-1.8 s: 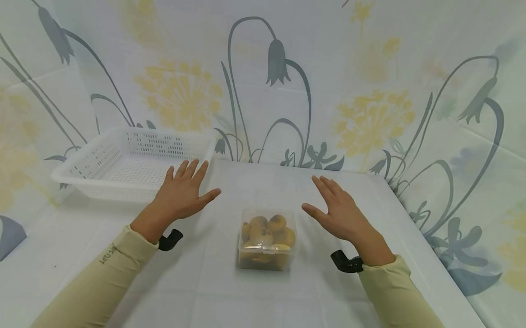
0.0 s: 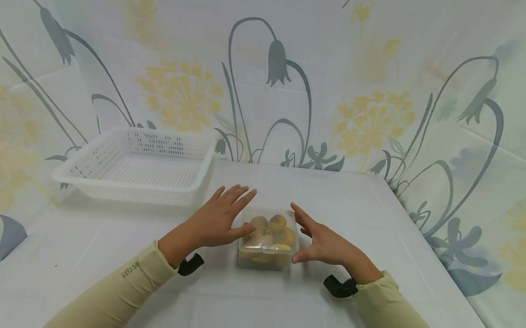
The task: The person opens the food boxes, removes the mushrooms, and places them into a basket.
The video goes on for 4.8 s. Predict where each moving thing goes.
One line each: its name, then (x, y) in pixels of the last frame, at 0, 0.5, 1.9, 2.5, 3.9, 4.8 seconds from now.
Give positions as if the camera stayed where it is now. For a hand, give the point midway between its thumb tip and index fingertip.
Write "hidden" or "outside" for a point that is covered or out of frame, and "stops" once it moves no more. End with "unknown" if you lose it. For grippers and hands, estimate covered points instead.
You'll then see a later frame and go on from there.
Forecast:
clear plastic food box with hinged lid: (267, 242) (268, 241) (258, 228) stops
left hand: (258, 208) (267, 218) (263, 227) (261, 227) (256, 217) (248, 187)
right hand: (293, 229) (291, 233) (273, 220) stops

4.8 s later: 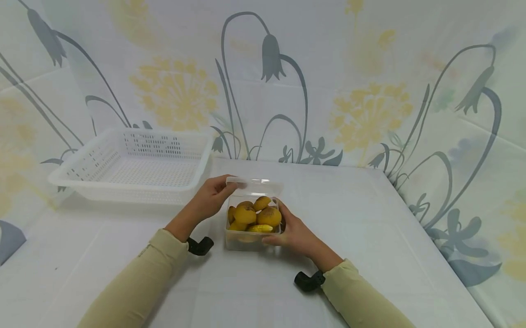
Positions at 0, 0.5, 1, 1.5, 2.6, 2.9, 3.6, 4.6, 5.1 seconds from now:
yellow mushroom: (244, 215) (244, 215) (244, 215) (244, 215) (244, 215) (244, 215) (244, 214) (243, 212) (236, 194)
left hand: (245, 185) (244, 182) (244, 185) (243, 190) (240, 180) (249, 191) (252, 208) (252, 210) (244, 190)

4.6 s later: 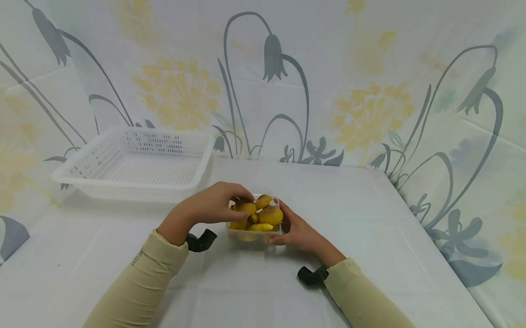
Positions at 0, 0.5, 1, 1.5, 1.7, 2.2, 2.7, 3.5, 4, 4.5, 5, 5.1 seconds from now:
yellow mushroom: (244, 210) (238, 193) (214, 169) (189, 158) (184, 159) (177, 165) (176, 171) (185, 177) stops
left hand: (253, 209) (245, 188) (219, 162) (195, 150) (189, 150) (182, 154) (182, 163) (187, 167) (197, 166) (211, 170) (224, 175) (227, 176)

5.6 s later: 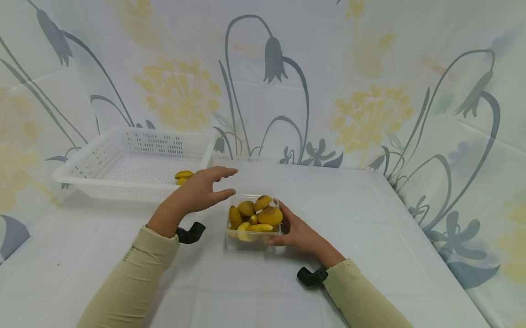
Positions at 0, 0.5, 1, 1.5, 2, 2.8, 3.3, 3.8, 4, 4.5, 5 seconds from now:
slender yellow mushroom: (263, 202) (263, 202) (263, 202) (263, 202) (264, 202) (263, 199) (257, 194) (244, 183) (236, 178) (212, 164) (186, 158)
left hand: (239, 182) (254, 192) (266, 199) (270, 200) (271, 202) (269, 199) (261, 190) (247, 178) (239, 172) (214, 156) (186, 147)

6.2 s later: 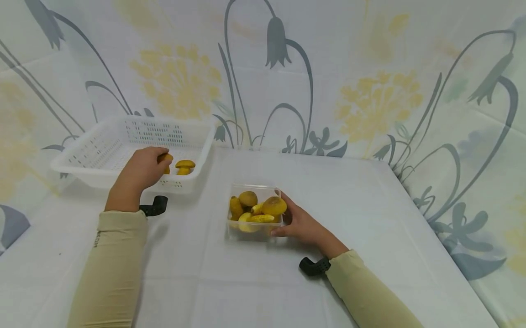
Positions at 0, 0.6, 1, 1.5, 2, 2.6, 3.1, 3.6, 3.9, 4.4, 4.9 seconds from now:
slender yellow mushroom: (165, 162) (166, 166) (164, 166) (160, 167) (155, 169) stops
left hand: (174, 156) (177, 162) (183, 160) (199, 159) (218, 162) (238, 170) (254, 178) (266, 187) (271, 191) (279, 198) (281, 199)

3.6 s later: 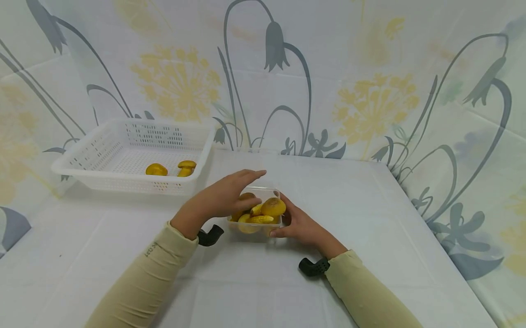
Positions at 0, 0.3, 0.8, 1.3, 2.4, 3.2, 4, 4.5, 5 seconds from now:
large yellow mushroom: (273, 208) (273, 208) (273, 208) (273, 208) (276, 207) (270, 197) (250, 182) (228, 168) (207, 160)
left hand: (266, 188) (270, 192) (278, 199) (280, 200) (280, 206) (278, 191) (256, 172) (234, 158) (212, 149)

